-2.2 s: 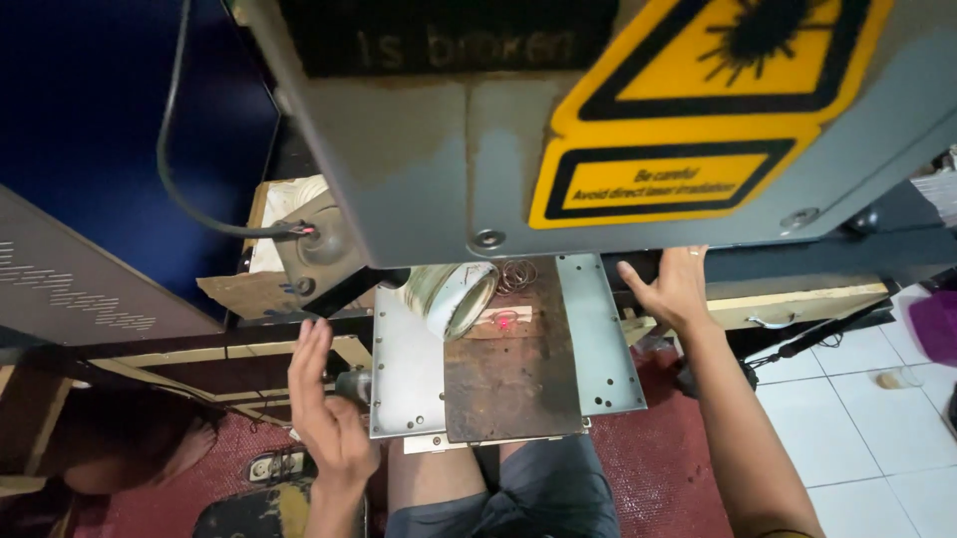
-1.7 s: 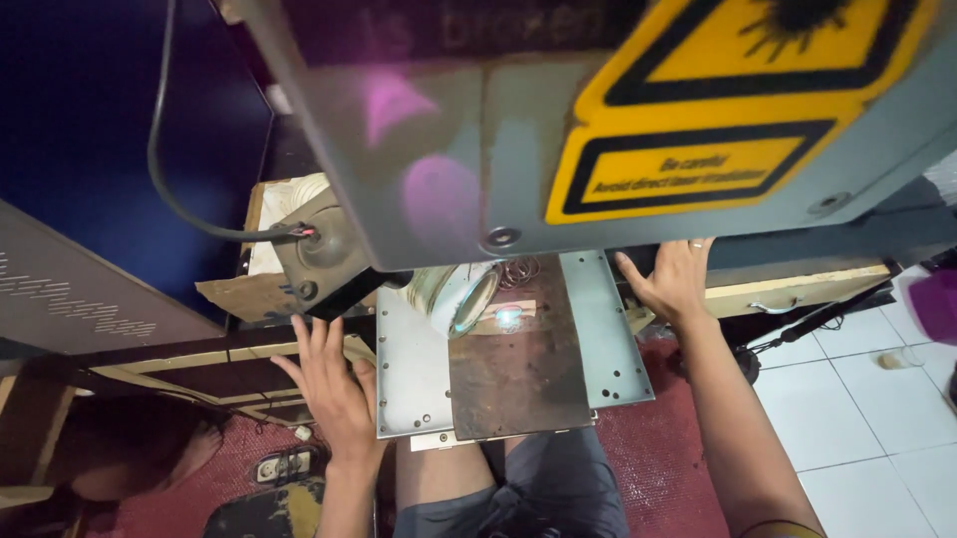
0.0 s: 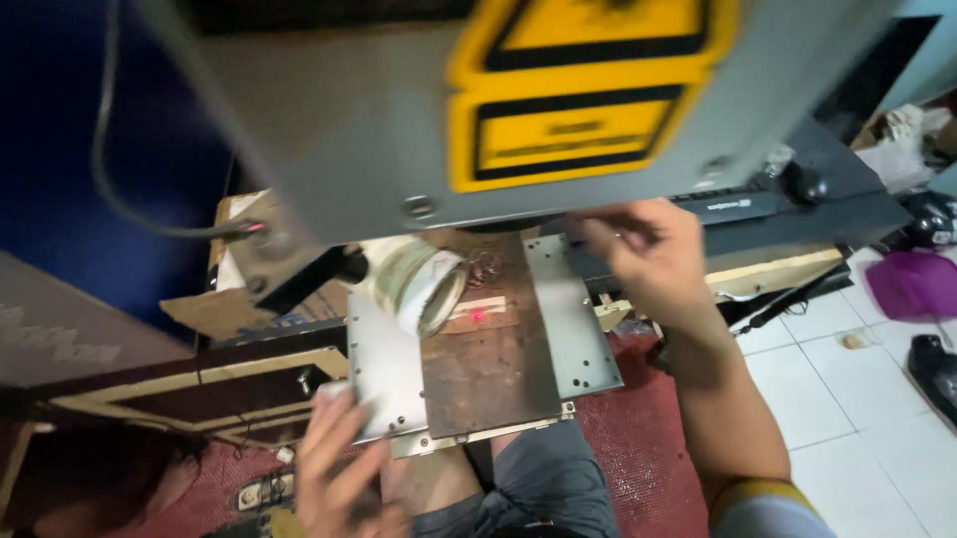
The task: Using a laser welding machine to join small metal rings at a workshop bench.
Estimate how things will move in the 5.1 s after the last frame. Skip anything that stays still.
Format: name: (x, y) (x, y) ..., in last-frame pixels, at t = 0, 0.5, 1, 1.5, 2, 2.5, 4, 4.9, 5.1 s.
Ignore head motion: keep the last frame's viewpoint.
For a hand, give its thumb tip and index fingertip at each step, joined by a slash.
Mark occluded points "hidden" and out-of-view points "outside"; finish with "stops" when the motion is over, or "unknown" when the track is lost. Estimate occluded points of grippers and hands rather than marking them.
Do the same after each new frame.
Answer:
clear plastic bag of rings: hidden (606, 158) (635, 190) (657, 425) (594, 494) (561, 516) (550, 499) (553, 503) (547, 507)
right hand: (582, 230)/(574, 220) (642, 172)/(673, 164) (641, 182)/(650, 189) (685, 428)/(678, 421) (688, 496)/(642, 504) outside (567, 506)/(572, 515) (562, 527)/(550, 507) (562, 526)/(549, 499)

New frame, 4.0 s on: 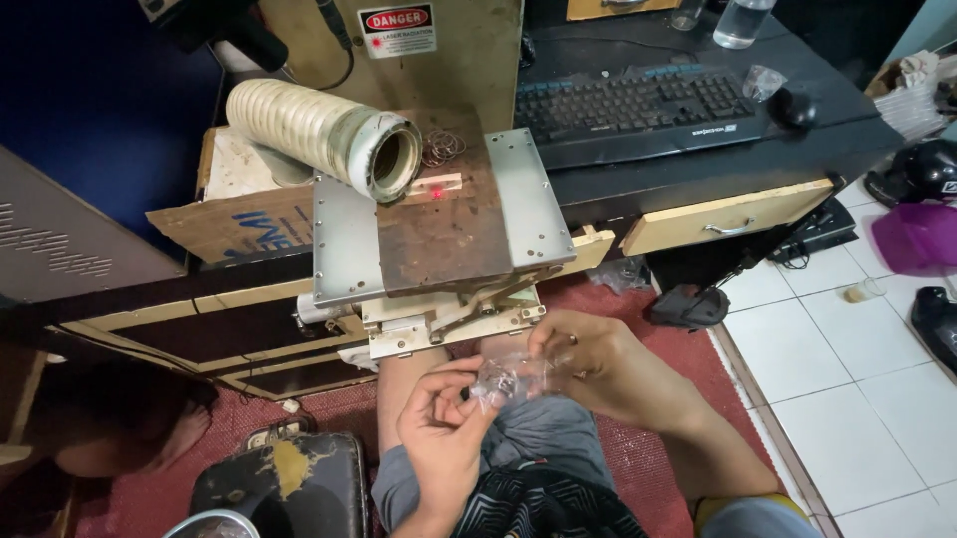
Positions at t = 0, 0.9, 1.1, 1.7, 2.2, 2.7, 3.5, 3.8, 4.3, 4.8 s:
left hand: (499, 397)/(473, 384) (503, 400)/(473, 384) (491, 399)/(469, 381) (500, 409)/(469, 372) (496, 404)/(476, 392) (488, 404)/(478, 398) (494, 401)/(485, 383) (498, 404)/(491, 384) (497, 406)/(491, 385) (498, 402)/(498, 387)
right hand: (530, 383)/(535, 389) (524, 398)/(514, 382) (522, 395)/(510, 370) (525, 408)/(518, 370) (523, 404)/(517, 375) (517, 426)/(514, 391) (515, 421)/(513, 390) (513, 421)/(508, 388) (510, 426)/(502, 397) (520, 410)/(514, 388)

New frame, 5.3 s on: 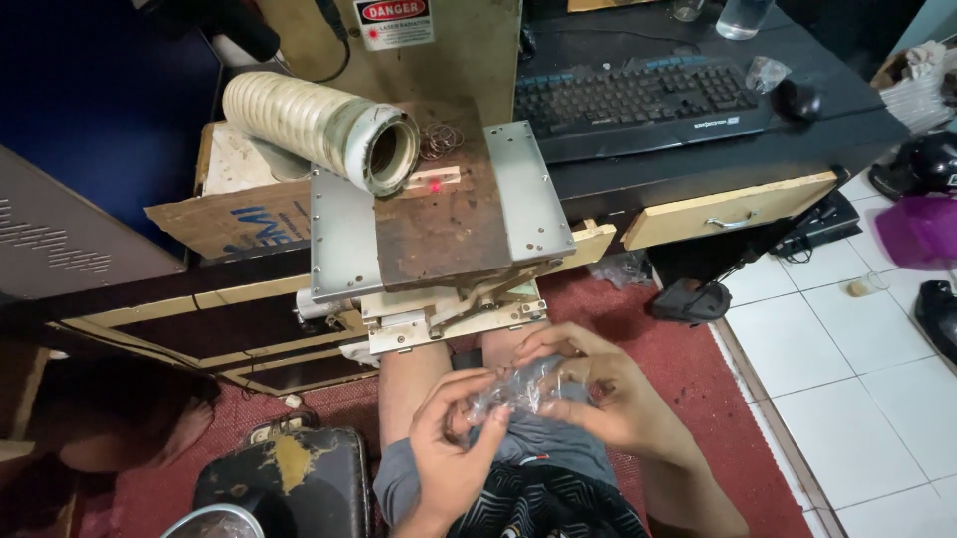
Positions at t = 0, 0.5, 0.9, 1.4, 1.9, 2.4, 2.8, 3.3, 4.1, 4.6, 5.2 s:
clear plastic bag of rings: (523, 392) (518, 380) (522, 375) (528, 369) (614, 318) (606, 43) (577, 75) stops
bunch of small metal rings: hidden hidden hidden hidden hidden hidden hidden (654, 173) (510, 375) (463, 385) hidden
left hand: (500, 407)/(491, 382) (484, 392)/(476, 372) (482, 385)/(473, 378) (493, 394)/(477, 368) (511, 392)/(502, 368) (499, 381)/(499, 372) (485, 377)/(484, 368) (521, 363)/(530, 353) (485, 326)/(520, 306) (441, 344)/(457, 341) (381, 355)/(398, 398)
right hand: (531, 407)/(521, 382) (540, 400)/(532, 380) (564, 381)/(549, 372) (576, 358)/(566, 343) (651, 304)/(639, 291) (638, 34)/(633, 27) (588, 90)/(578, 89) (651, 177)/(641, 174) (539, 378)/(519, 371) (481, 400)/(473, 400) (468, 402)/(478, 360)

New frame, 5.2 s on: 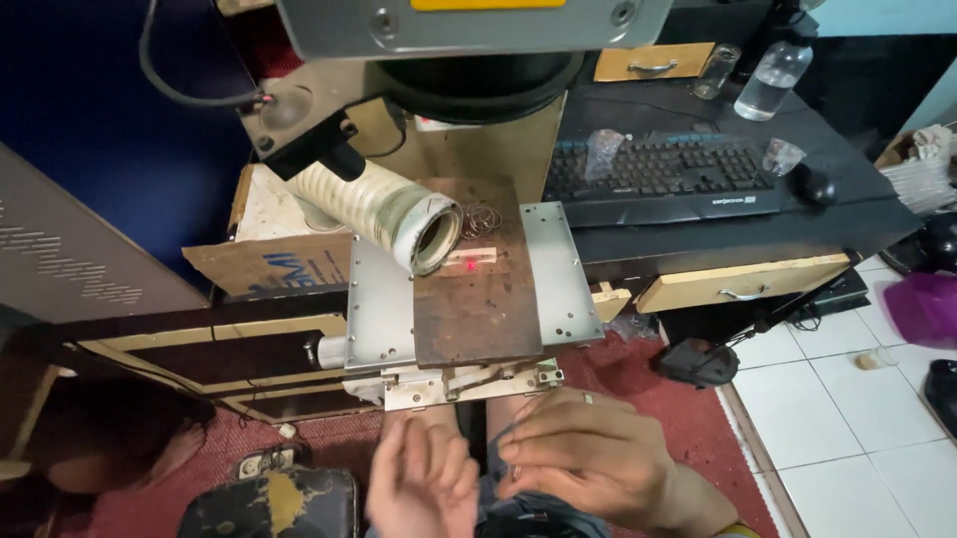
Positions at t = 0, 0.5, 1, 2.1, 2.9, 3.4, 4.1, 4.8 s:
small metal ring: (516, 472) (490, 420) (484, 340) (464, 272) (462, 252) stops
left hand: (402, 419)/(416, 466) (481, 421)/(476, 398) (454, 362)/(468, 346) (448, 279)/(448, 272) (436, 261)/(424, 261) (446, 242)/(440, 292) (422, 288)/(413, 282) (425, 340)/(399, 291)
right hand: (496, 491)/(509, 450) (496, 435)/(499, 405) (504, 354)/(503, 336) (482, 282)/(480, 269) (487, 255)/(500, 255) (484, 252)/(486, 254) (514, 274)/(516, 240) (544, 363)/(542, 269)

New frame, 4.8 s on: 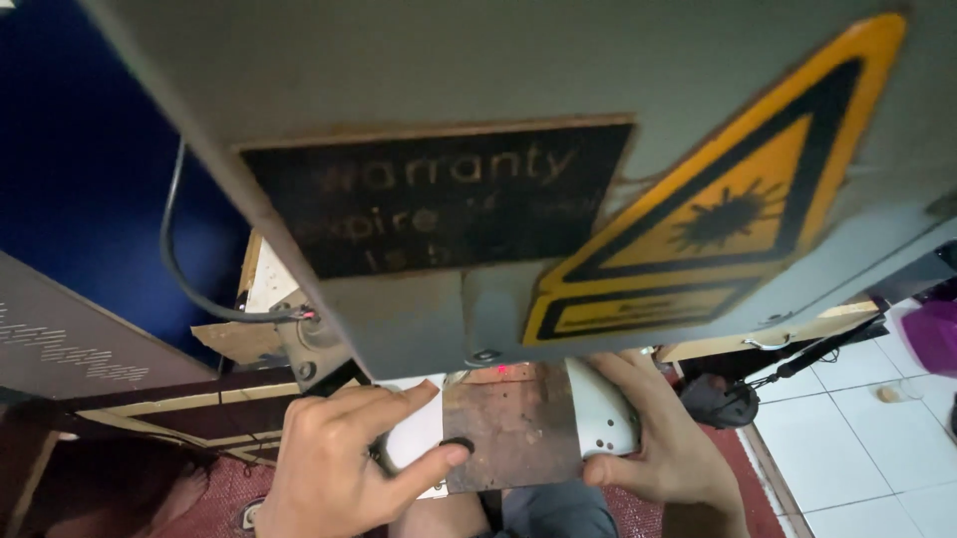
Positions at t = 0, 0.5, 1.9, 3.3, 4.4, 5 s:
left hand: (462, 450)/(431, 390) (468, 464)/(432, 392) (381, 446)/(415, 377) (275, 437)/(253, 396) outside/(498, 441) outside/(481, 410)
right hand: (592, 475)/(578, 351) (593, 472)/(562, 336) (602, 298)/(622, 258) (559, 347)/(554, 326) outside/(518, 521) outside

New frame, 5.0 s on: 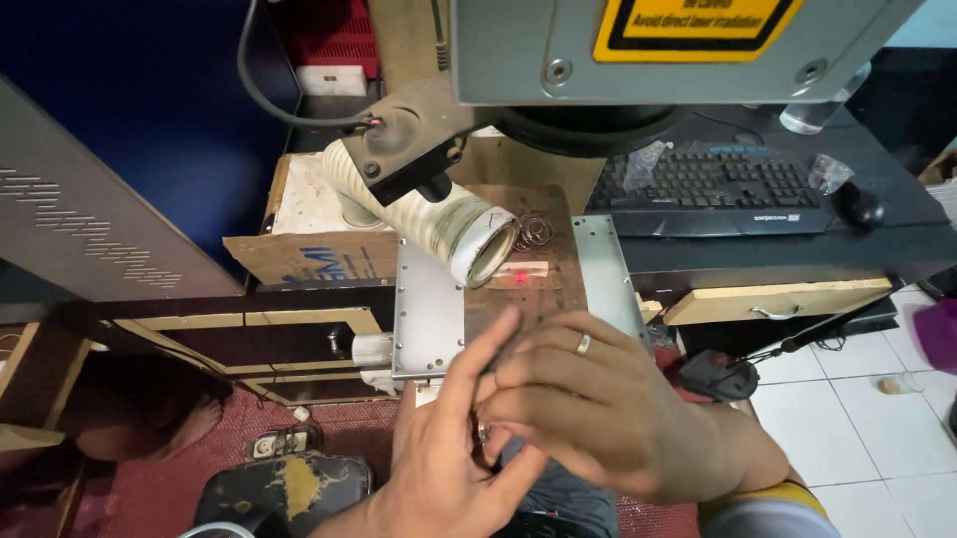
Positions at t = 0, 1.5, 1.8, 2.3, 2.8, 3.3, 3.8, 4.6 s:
left hand: (540, 438)/(495, 307) (502, 252)/(506, 261) (496, 251)/(501, 277) (478, 354)/(454, 294) (478, 352)/(455, 292) (437, 338)/(440, 286) (288, 333)/(273, 315) (274, 317)/(290, 301)
right hand: (510, 418)/(488, 407) (534, 262)/(538, 260) (537, 269)/(539, 262) (599, 377)/(575, 249) (600, 378)/(578, 252) (641, 312)/(607, 227) (617, 249)/(647, 232) (633, 236)/(646, 215)

